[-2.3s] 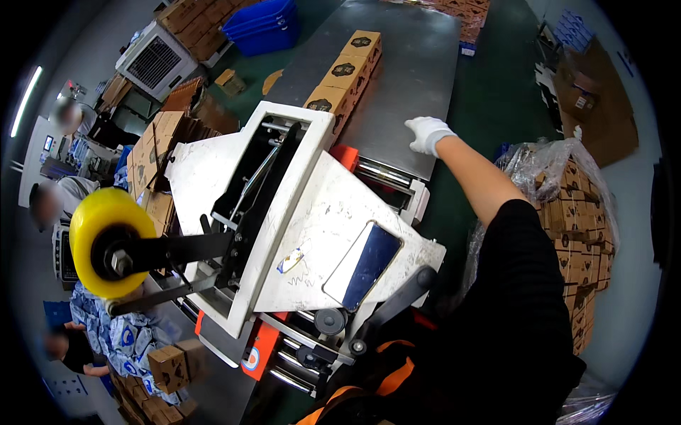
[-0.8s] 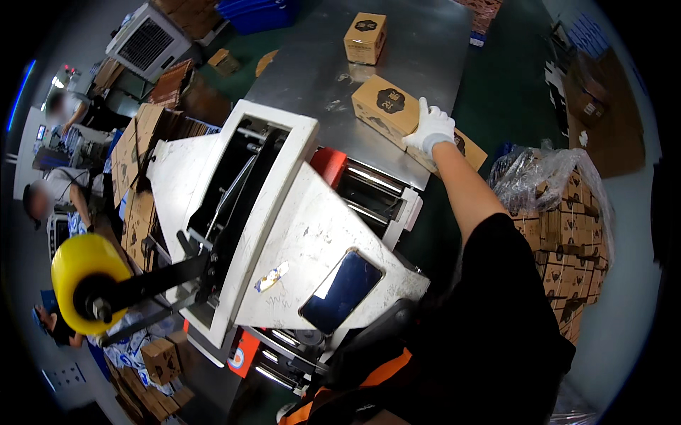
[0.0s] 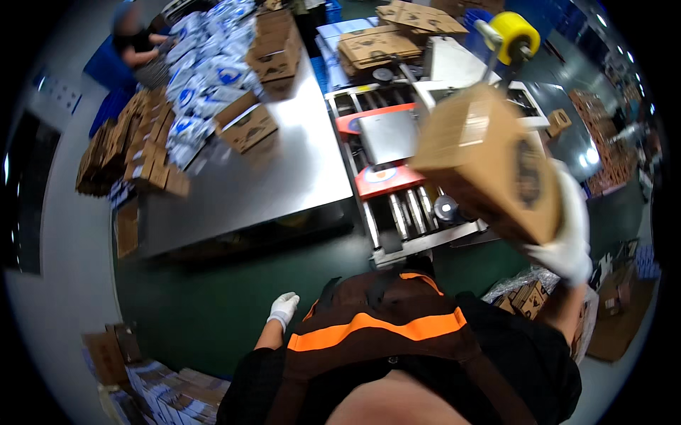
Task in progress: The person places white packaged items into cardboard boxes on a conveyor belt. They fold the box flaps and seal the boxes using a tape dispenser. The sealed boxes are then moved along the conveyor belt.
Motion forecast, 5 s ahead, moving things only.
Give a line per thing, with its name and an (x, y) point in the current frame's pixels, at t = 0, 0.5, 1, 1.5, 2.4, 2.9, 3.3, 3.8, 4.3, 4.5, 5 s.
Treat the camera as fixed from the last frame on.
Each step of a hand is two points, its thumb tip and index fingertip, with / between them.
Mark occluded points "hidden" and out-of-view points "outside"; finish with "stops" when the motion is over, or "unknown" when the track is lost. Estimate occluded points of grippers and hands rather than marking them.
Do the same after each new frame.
closed brown printed cardboard box: (435, 181) (299, 170) (288, 175) (287, 171) (278, 173) (274, 178) (307, 144) (315, 137) (317, 136) (318, 136) (315, 164)
closed brown printed cardboard box: (487, 159) (233, 197) (231, 191) (230, 195) (229, 197) (227, 198) (254, 166) (249, 166) (247, 161) (246, 154) (251, 197)
small utility blade: (500, 145) (500, 145) hidden hidden hidden hidden hidden hidden (318, 180) (325, 185) (286, 163)
left hand: (296, 295)/(295, 292) (284, 359)/(285, 357) (243, 262)/(245, 256) (267, 191)/(253, 158) (254, 197)/(240, 166) (250, 202)/(237, 170) (285, 170)/(268, 141) (285, 169)/(269, 144) (299, 170)/(288, 137) (298, 163)/(293, 132) (266, 181)/(268, 183)
right hand: (515, 240)/(549, 164) (262, 198)/(244, 171) (412, 153)/(418, 140) (504, 150)/(513, 161) (517, 170)/(524, 175) (518, 157)/(524, 167) (528, 146)/(527, 145) (284, 150)/(291, 152) (313, 186)/(318, 181) (320, 191)/(326, 190) (285, 171)/(293, 175)

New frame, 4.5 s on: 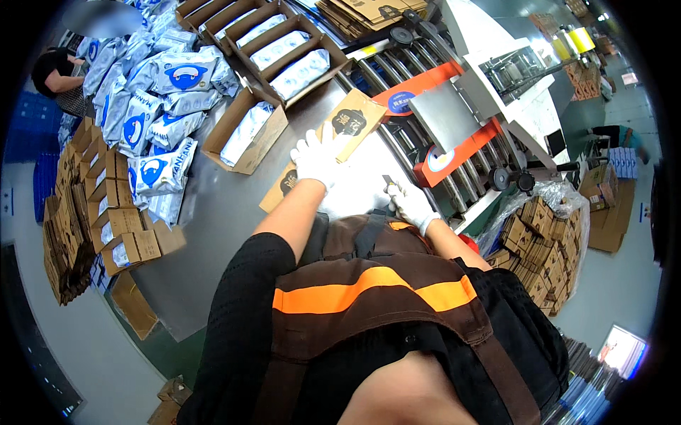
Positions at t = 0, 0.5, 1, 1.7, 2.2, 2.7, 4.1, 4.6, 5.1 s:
closed brown printed cardboard box: (351, 121) (339, 149) (357, 147) (390, 156) (406, 139) hidden hidden hidden hidden
closed brown printed cardboard box: (292, 182) (300, 223) (304, 209) (281, 214) stops
brown cardboard box with white pack: (304, 73) (304, 73) (304, 73) (304, 73) (304, 70) (347, 124) (353, 132) (338, 132) (334, 127)
small utility blade: (390, 183) (362, 181) hidden hidden (546, 117) (533, 110) stops
left hand: (352, 166)/(325, 126) (296, 191)/(293, 190) (318, 216)/(291, 182) (378, 187)/(383, 145) (306, 93)/(290, 68) (353, 158)/(352, 148) (333, 155)/(317, 118) (347, 152)/(324, 127) (348, 149)/(323, 130)
right hand: (387, 191)/(384, 184) (365, 191)/(367, 189) (331, 183)/(336, 181) (454, 178)/(451, 179) (541, 121)/(547, 115) (440, 105)/(443, 84) (339, 162)/(327, 139) (355, 56)/(367, 62) (350, 55)/(353, 53)

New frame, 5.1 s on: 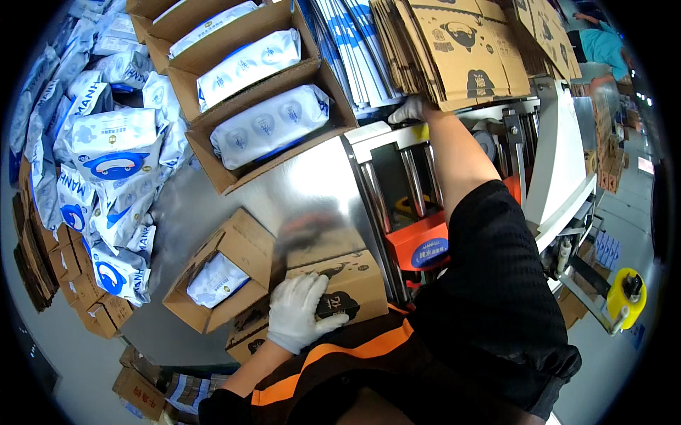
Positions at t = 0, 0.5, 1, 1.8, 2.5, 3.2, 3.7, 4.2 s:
brown cardboard box with white pack: (337, 289) (338, 290) (336, 287) (333, 291) (331, 290) (330, 296) (379, 322) (432, 343)
left hand: (345, 317)/(323, 279) (346, 316)/(325, 281) (344, 316)/(326, 278) (345, 315)/(327, 278) (343, 316)/(328, 277) (347, 312)/(331, 274) (359, 314)/(357, 281) (349, 323)/(352, 304)
right hand: (391, 109)/(394, 95) (392, 101)/(404, 80) (388, 107)/(413, 99) (414, 94)/(405, 87) (429, 101)/(422, 88) (410, 124)/(406, 99) (366, 318)/(365, 303) (401, 343)/(404, 332)

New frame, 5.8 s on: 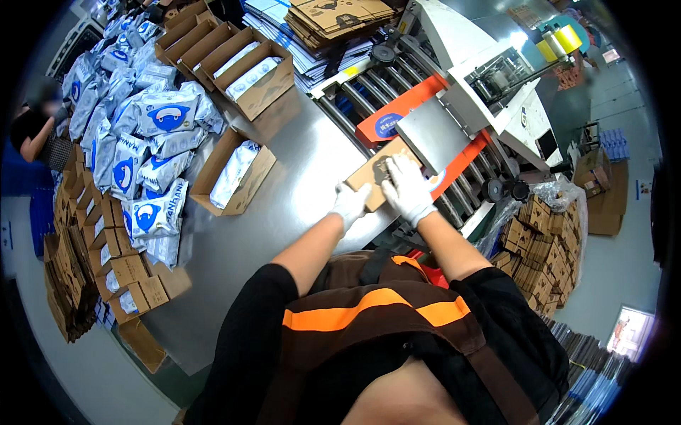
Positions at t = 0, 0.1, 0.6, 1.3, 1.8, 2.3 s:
brown cardboard box with white pack: (233, 172) (233, 172) (278, 212) (269, 222) (363, 189) (385, 150)
left hand: (363, 189)/(337, 182) (359, 184)/(342, 164) (292, 241)/(286, 230) (267, 225)/(244, 220) (352, 206)/(331, 190) (299, 191)/(279, 174)
right hand: (381, 187)/(388, 162) (394, 176)/(395, 157) (321, 193)/(333, 191) (248, 208)/(240, 186) (366, 206)/(358, 185) (295, 66)/(281, 48)

